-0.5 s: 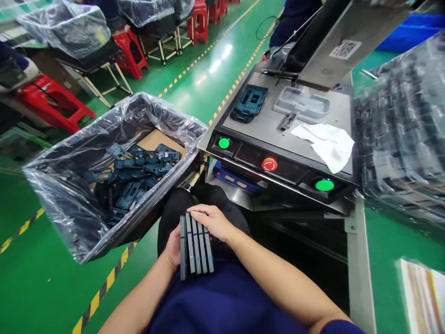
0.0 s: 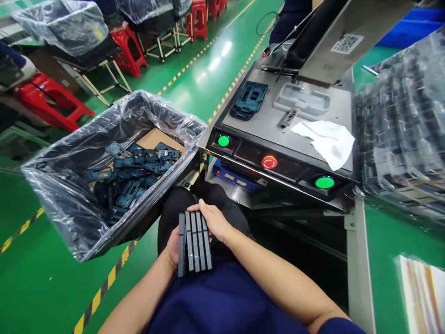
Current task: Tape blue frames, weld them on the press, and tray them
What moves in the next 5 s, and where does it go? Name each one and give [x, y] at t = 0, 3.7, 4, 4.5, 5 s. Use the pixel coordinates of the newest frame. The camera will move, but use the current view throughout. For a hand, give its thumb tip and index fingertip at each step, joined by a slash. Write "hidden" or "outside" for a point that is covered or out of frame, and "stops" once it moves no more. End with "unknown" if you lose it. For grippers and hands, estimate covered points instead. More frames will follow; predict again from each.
stack of dark blue plastic frames: [195, 243] [185, 209] [189, 211] [189, 217] [191, 222]
left hand: [191, 221]/[203, 223] [184, 215]/[190, 206] [192, 220]/[183, 199] [191, 229]/[186, 204] [192, 232]/[184, 204]
right hand: [198, 199]/[188, 212] [188, 229]/[199, 190] [187, 235]/[192, 195] [194, 239]/[190, 208] [196, 228]/[191, 199]

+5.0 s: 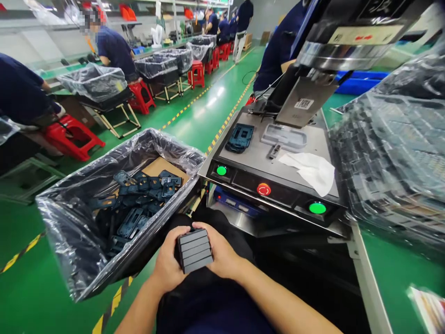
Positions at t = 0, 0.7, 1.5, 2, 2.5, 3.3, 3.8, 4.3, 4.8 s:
stack of dark blue plastic frames: [194, 250] [192, 248] [185, 245] [182, 245] [179, 241] [182, 244] stops
left hand: [195, 262]/[187, 231] [195, 260]/[187, 231] [187, 253]/[174, 231] [185, 253]/[173, 230] [182, 246]/[166, 232] [188, 248]/[170, 236] stops
right hand: [198, 258]/[194, 226] [197, 257]/[193, 225] [192, 251]/[190, 230] [199, 241]/[189, 231] [196, 251]/[193, 251] [195, 245]/[194, 234] stops

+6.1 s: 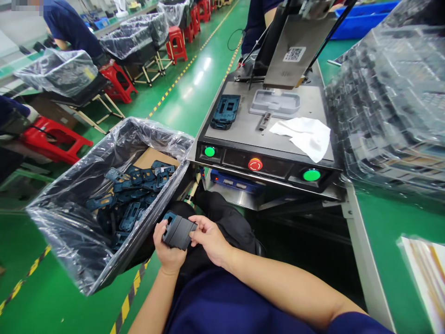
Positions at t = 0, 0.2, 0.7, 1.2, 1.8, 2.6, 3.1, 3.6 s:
right hand: [190, 235]/[189, 220] [192, 234]/[189, 220] [189, 231]/[189, 221] [191, 231]/[189, 220] [189, 234]/[190, 221] [186, 240]/[189, 220] [179, 251]/[185, 218] [178, 252]/[189, 214]

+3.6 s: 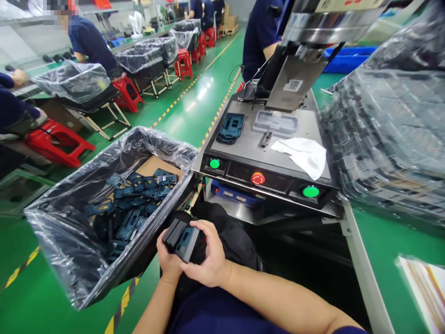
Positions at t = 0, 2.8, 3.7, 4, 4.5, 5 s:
stack of dark blue plastic frames: [182, 239] [271, 238] [270, 231] [272, 234] [275, 242] [274, 240]
left hand: [183, 242]/[166, 231] [262, 254]/[285, 230] [257, 243]/[283, 231] [255, 245]/[284, 237] [258, 252]/[290, 243] [255, 248]/[288, 241]

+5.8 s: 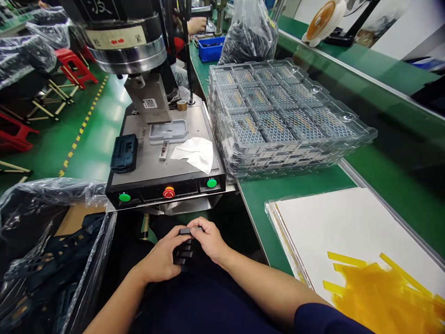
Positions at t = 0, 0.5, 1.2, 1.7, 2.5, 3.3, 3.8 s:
right hand: [192, 229]/[188, 230] [190, 229]/[189, 230] [196, 236]/[188, 231] [195, 237]/[188, 224] [186, 230]/[189, 227] [192, 223]/[186, 221] [194, 218]/[189, 219]

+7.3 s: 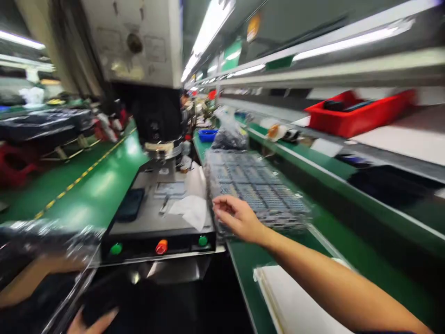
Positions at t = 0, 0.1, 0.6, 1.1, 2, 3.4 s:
stack of dark blue plastic frames: [103, 301] [118, 291] [127, 312] [130, 309] outside [144, 307]
left hand: [129, 278]/[125, 265] [126, 300]/[114, 281] [121, 325]/[117, 300] [128, 327]/[123, 296] [136, 316]/[157, 320] [123, 291]/[122, 275]
right hand: [215, 211]/[212, 202] [186, 271]/[178, 241] [139, 318]/[131, 282] [139, 324]/[138, 279] [145, 284]/[130, 306] [146, 296]/[137, 311]

